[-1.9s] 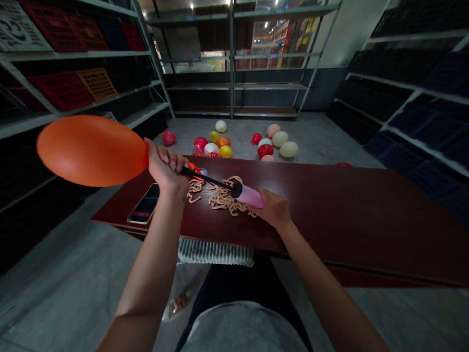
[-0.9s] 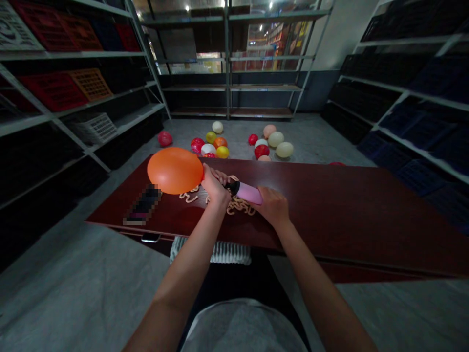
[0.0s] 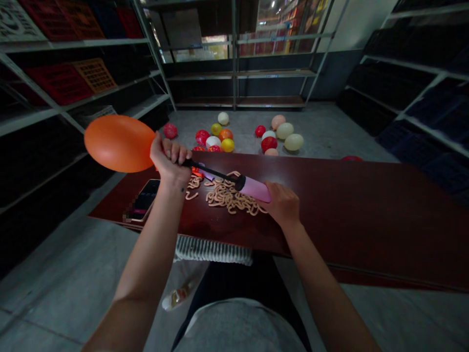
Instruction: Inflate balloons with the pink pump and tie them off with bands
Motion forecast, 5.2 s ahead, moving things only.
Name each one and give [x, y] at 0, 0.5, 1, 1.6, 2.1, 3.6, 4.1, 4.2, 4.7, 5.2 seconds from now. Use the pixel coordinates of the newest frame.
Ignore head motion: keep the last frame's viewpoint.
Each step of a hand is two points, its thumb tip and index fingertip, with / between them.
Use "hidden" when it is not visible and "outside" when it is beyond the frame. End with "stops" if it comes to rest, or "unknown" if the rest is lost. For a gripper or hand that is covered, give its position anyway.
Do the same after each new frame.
orange balloon: [119, 144] [191, 157] [149, 169] [111, 145] [190, 149] [192, 130] [167, 146] [153, 152] [108, 100] [193, 136]
pink hand pump: [248, 186] [263, 186] [243, 191] [252, 186] [266, 182] [266, 182] [249, 186] [245, 187] [254, 184] [266, 181]
left hand: [156, 133]/[167, 156] [225, 149]/[233, 168] [188, 160]/[194, 176] [162, 131]/[173, 151] [232, 139]/[242, 162] [232, 130]/[242, 153] [207, 148]/[208, 162] [196, 146]/[198, 161] [170, 106]/[180, 133] [234, 133]/[243, 156]

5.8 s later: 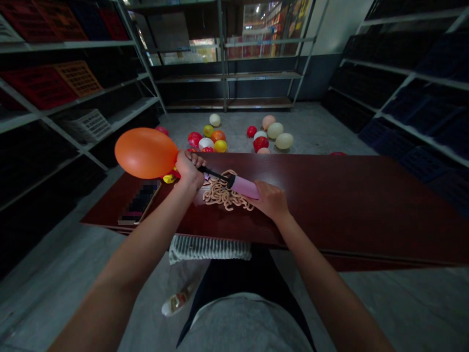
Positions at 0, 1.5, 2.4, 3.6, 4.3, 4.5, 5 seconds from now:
orange balloon: [146, 153] [151, 155] [185, 131] [127, 121] [165, 162] [139, 170] [107, 130]
pink hand pump: [240, 185] [239, 184] [259, 175] [256, 175] [245, 182] [242, 187] [251, 180]
left hand: [187, 149]/[188, 159] [189, 151]/[190, 161] [227, 130]/[234, 150] [184, 114]/[200, 137] [201, 155]/[205, 165] [172, 155]/[184, 169] [145, 111]/[169, 140]
right hand: [244, 195]/[255, 188] [245, 195]/[254, 186] [254, 186]/[264, 180] [255, 186]/[266, 176] [247, 192]/[259, 184] [245, 195]/[258, 188] [250, 190]/[260, 182]

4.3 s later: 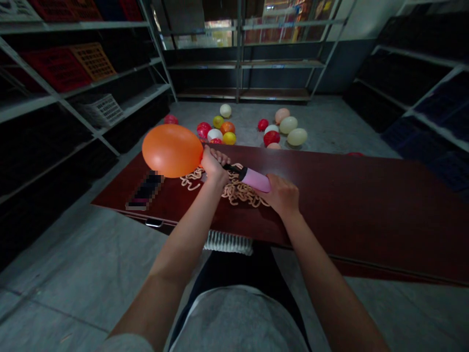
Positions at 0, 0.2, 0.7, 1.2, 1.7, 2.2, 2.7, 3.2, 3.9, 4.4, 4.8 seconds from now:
orange balloon: [172, 151] [146, 157] [113, 112] [187, 121] [143, 153] [104, 103] [193, 88] [160, 145] [134, 88] [210, 75] [158, 132]
pink hand pump: [252, 177] [249, 182] [259, 175] [272, 172] [246, 182] [254, 176] [274, 169] [248, 179] [267, 172] [281, 171] [253, 179]
left hand: [208, 145]/[212, 157] [180, 144]/[191, 159] [152, 94]/[177, 127] [235, 121]/[249, 141] [188, 145]/[192, 162] [161, 106]/[170, 129] [246, 112]/[251, 136] [205, 146]/[206, 160] [175, 77]/[190, 116] [256, 112]/[264, 145] [207, 138]/[212, 158]
right hand: [254, 188]/[267, 181] [252, 190]/[265, 184] [257, 186]/[268, 178] [264, 180]/[276, 175] [249, 192]/[260, 184] [253, 188]/[263, 180] [266, 179]/[278, 174] [252, 188]/[263, 183] [259, 184]/[271, 175] [267, 177]/[280, 172] [252, 188]/[264, 181]

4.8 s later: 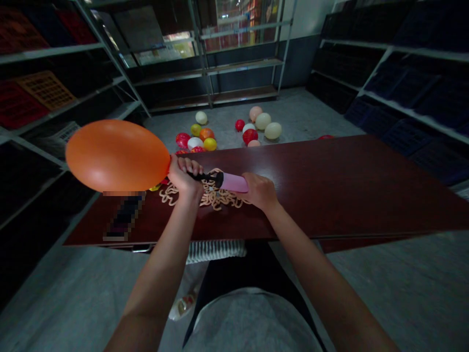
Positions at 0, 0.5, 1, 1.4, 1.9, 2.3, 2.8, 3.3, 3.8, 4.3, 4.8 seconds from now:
orange balloon: [118, 156] [17, 149] [145, 74] [133, 129] [5, 186] [29, 91] [144, 93] [50, 168] outside [150, 126] [66, 171]
pink hand pump: [230, 182] [227, 183] [251, 164] [241, 173] [225, 186] [238, 165] [248, 162] [229, 177] [237, 168] [244, 165] [229, 177]
left hand: [174, 152]/[183, 171] [96, 137]/[115, 165] [210, 93]/[217, 125] [197, 132]/[209, 155] [112, 153]/[124, 179] [128, 89]/[149, 125] [215, 111]/[227, 134] [134, 148]/[153, 170] [128, 100]/[152, 132] [203, 124]/[217, 145] [147, 150]/[159, 170]
right hand: [233, 190]/[243, 181] [231, 194]/[242, 183] [244, 176]/[255, 172] [239, 183]/[250, 175] [231, 195]/[242, 184] [238, 175]/[248, 167] [241, 171]/[252, 165] [236, 183]/[243, 171] [242, 177]/[250, 169] [244, 173]/[253, 166] [238, 182]/[243, 172]

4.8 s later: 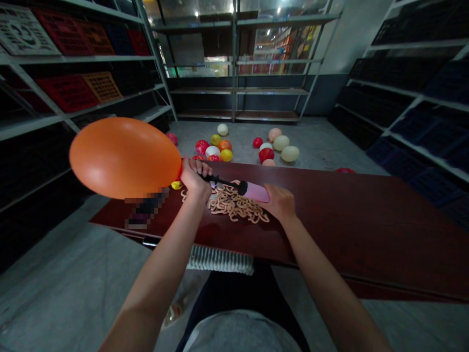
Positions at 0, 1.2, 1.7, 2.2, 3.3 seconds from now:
orange balloon: [125, 158] [173, 133] [104, 157] [173, 106] [88, 153]
pink hand pump: [252, 191] [257, 181] [245, 189] [263, 181] [241, 194]
left hand: [187, 152]/[194, 172] [224, 138]/[227, 155] [172, 146]/[175, 161] [230, 123]/[235, 145] [158, 150]/[160, 164]
right hand: [257, 197]/[264, 189] [257, 189]/[266, 184] [253, 196]/[259, 188] [260, 191]/[269, 187] [245, 203]/[253, 194]

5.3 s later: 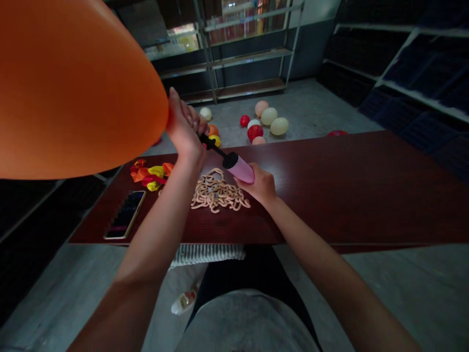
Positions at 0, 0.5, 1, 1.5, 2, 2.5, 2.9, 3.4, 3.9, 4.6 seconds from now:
orange balloon: [75, 92] [85, 69] [3, 205] [24, 53] [54, 85] outside [24, 64] [77, 59] outside [109, 63]
pink hand pump: [237, 166] [236, 166] [220, 183] [236, 168] [235, 169] [216, 180] [232, 167] [236, 162] [223, 175] [240, 165]
left hand: [173, 92]/[186, 121] [186, 112]/[195, 136] [117, 161]/[119, 176] [162, 85]/[175, 118] [178, 112]/[185, 135] [103, 139]/[111, 159] [141, 85]/[154, 115] [192, 100]/[200, 126] [105, 115]/[115, 140] [201, 103]/[212, 128]
right hand: [236, 178]/[244, 169] [235, 177]/[245, 168] [230, 189]/[237, 178] [234, 179]/[244, 171] [234, 179]/[243, 168] [224, 190]/[232, 178] [232, 180]/[241, 170] [234, 176]/[243, 166] [229, 187]/[236, 174] [235, 177]/[245, 169]

